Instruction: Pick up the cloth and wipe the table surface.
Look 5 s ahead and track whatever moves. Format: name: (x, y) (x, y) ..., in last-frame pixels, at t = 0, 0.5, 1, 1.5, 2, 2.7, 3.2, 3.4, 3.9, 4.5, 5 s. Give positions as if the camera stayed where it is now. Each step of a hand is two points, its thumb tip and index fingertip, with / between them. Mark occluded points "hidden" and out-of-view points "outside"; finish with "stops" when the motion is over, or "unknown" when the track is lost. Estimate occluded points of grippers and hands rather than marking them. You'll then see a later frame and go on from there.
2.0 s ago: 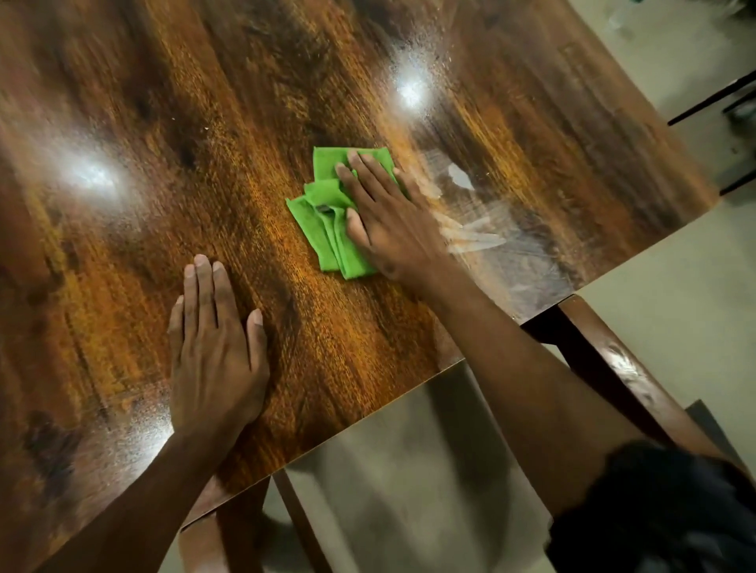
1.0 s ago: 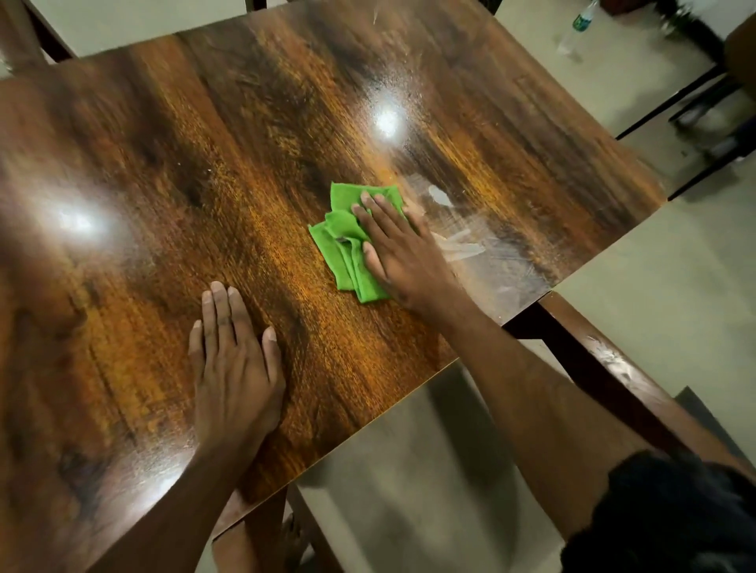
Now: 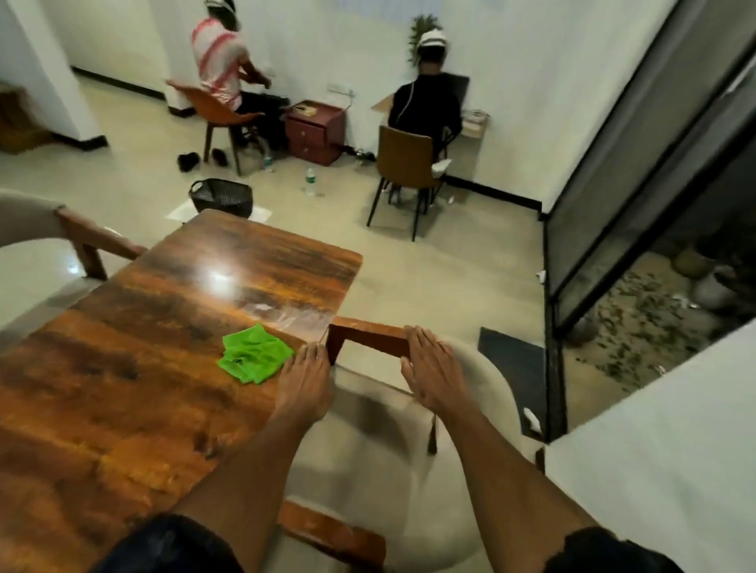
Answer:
left hand: (325, 370)/(317, 340) (439, 379)/(431, 346) (454, 430)/(441, 393) (458, 411)/(445, 380) (488, 372)/(471, 346) (499, 353)/(476, 335) (490, 298)/(464, 292) (473, 302)/(446, 301) (476, 261)/(451, 262) (467, 249)/(444, 251) (424, 236)/(401, 239)
right hand: (405, 353)/(412, 322) (529, 399)/(535, 366) (531, 428)/(532, 394) (533, 414)/(534, 385) (561, 368)/(559, 346) (538, 332)/(530, 310) (525, 293)/(517, 275) (502, 285)/(493, 268) (491, 250)/(479, 238) (477, 243)/(463, 233) (435, 219)/(421, 209)

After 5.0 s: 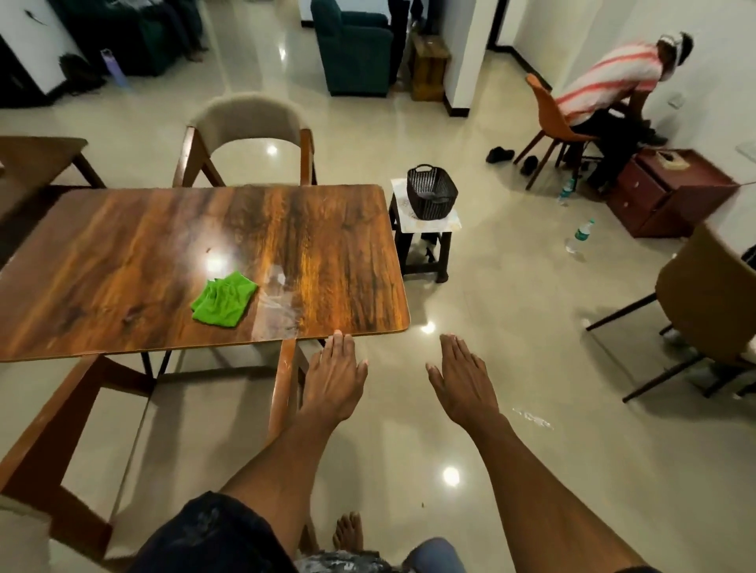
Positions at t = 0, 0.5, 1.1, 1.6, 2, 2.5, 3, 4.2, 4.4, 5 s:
green cloth: (223, 300) (223, 300) (223, 300) (223, 300) (226, 296) (244, 317) (268, 282) (232, 323) (271, 322) (238, 323)
left hand: (364, 357)/(348, 332) (309, 294)/(290, 302) (265, 271)/(239, 276) (225, 296)/(207, 299) (191, 297)/(172, 288) (204, 300)/(185, 289) (208, 300)/(187, 291) unknown
right hand: (432, 362)/(446, 335) (378, 270)/(382, 260) (323, 236)/(325, 228) (282, 265)/(285, 257) (208, 293)/(222, 274) (230, 317)/(239, 293) (256, 282)/(270, 264) (222, 329)/(221, 305) (269, 319)/(271, 298) unknown

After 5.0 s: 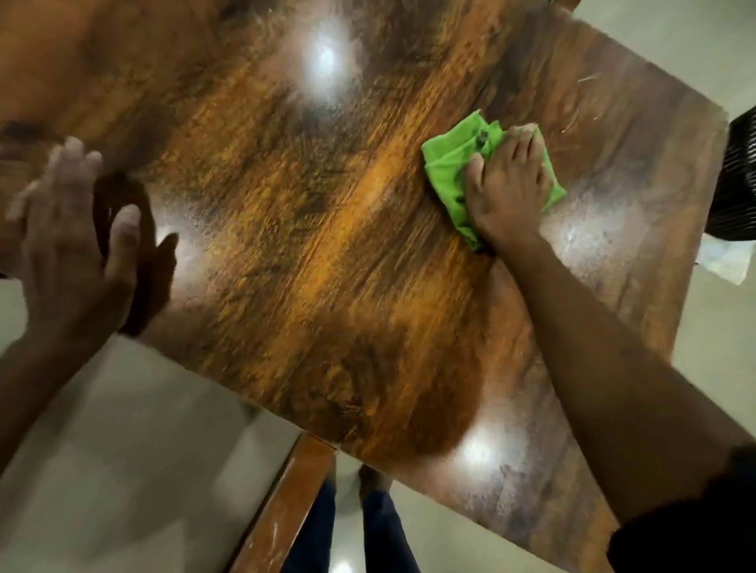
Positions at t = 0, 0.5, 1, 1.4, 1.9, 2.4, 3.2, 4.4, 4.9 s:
green cloth: (229, 312) (174, 272) (487, 368) (587, 451) (598, 330) (491, 411) (543, 332) (599, 121) (535, 204)

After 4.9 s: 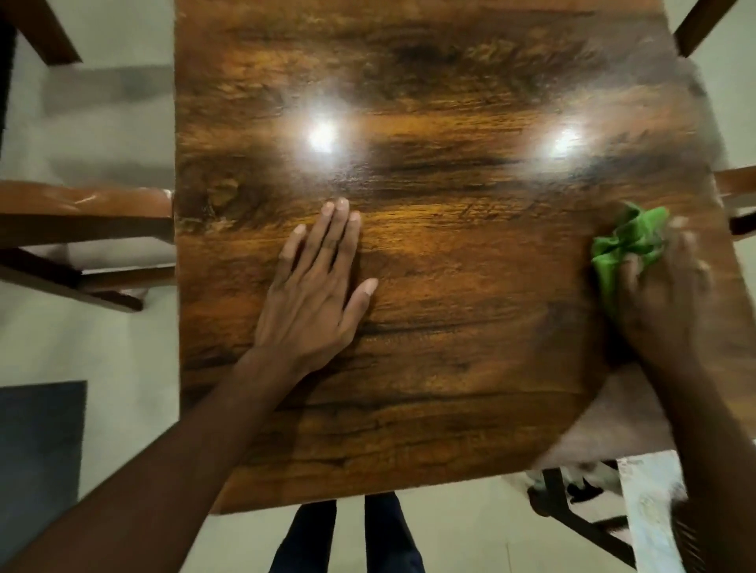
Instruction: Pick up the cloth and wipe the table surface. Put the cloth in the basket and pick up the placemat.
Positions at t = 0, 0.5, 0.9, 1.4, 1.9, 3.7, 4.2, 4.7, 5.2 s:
green cloth: (481, 250) (325, 230) (202, 290) (450, 351) (657, 329) outside hidden outside outside
left hand: (370, 277)/(350, 213) (189, 287)/(137, 244) (168, 300)/(131, 250) (401, 328)/(365, 260) (658, 349)/(632, 287) unknown

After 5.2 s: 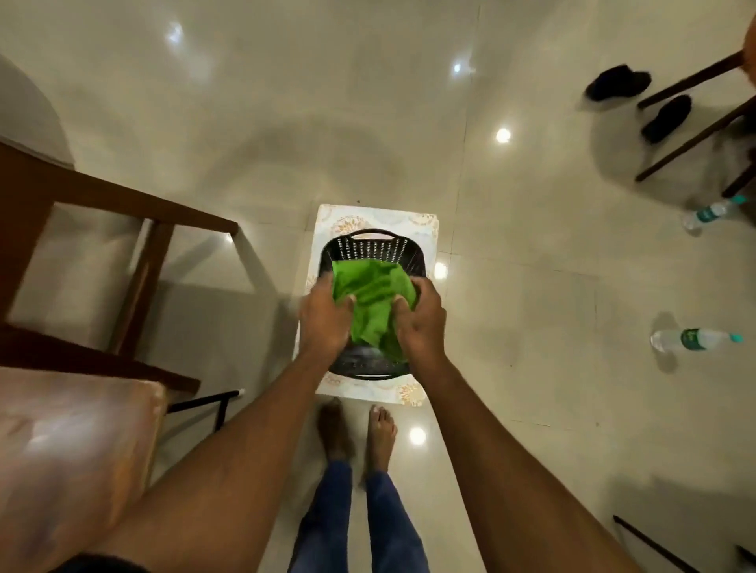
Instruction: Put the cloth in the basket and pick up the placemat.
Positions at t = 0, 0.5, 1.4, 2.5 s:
green cloth: (373, 302) (376, 303) (371, 306) (456, 307)
black plastic basket: (372, 304) (372, 304) (371, 301) (479, 301)
left hand: (350, 299)/(346, 282) (352, 304)/(356, 262) (321, 296)/(305, 272) (328, 345)/(303, 342)
right hand: (394, 299)/(399, 288) (389, 318)/(394, 286) (420, 307)/(430, 292) (519, 328)/(520, 328)

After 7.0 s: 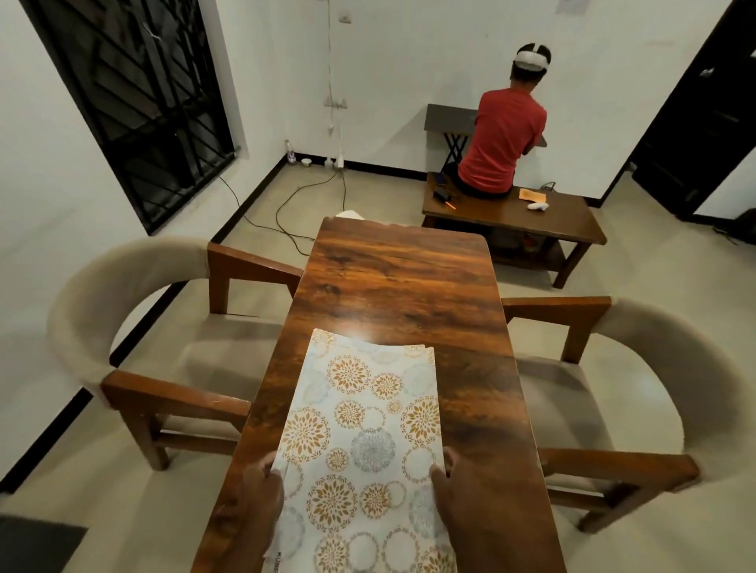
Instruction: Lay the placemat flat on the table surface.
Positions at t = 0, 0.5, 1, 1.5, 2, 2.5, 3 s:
white floral placemat: (360, 455) (342, 355) (349, 351) (457, 327) (456, 348) (451, 346) (450, 346)
left hand: (280, 464)/(290, 459) (284, 358)/(297, 354) (284, 367)/(279, 345) (396, 321)/(388, 311) (399, 347)/(400, 338) (440, 358)/(429, 334) (439, 362)/(427, 340)
right hand: (431, 468)/(430, 456) (395, 356)/(391, 351) (395, 356)/(398, 351) (500, 340)/(498, 332) (497, 350)/(498, 341) (471, 352)/(480, 336) (472, 357)/(479, 339)

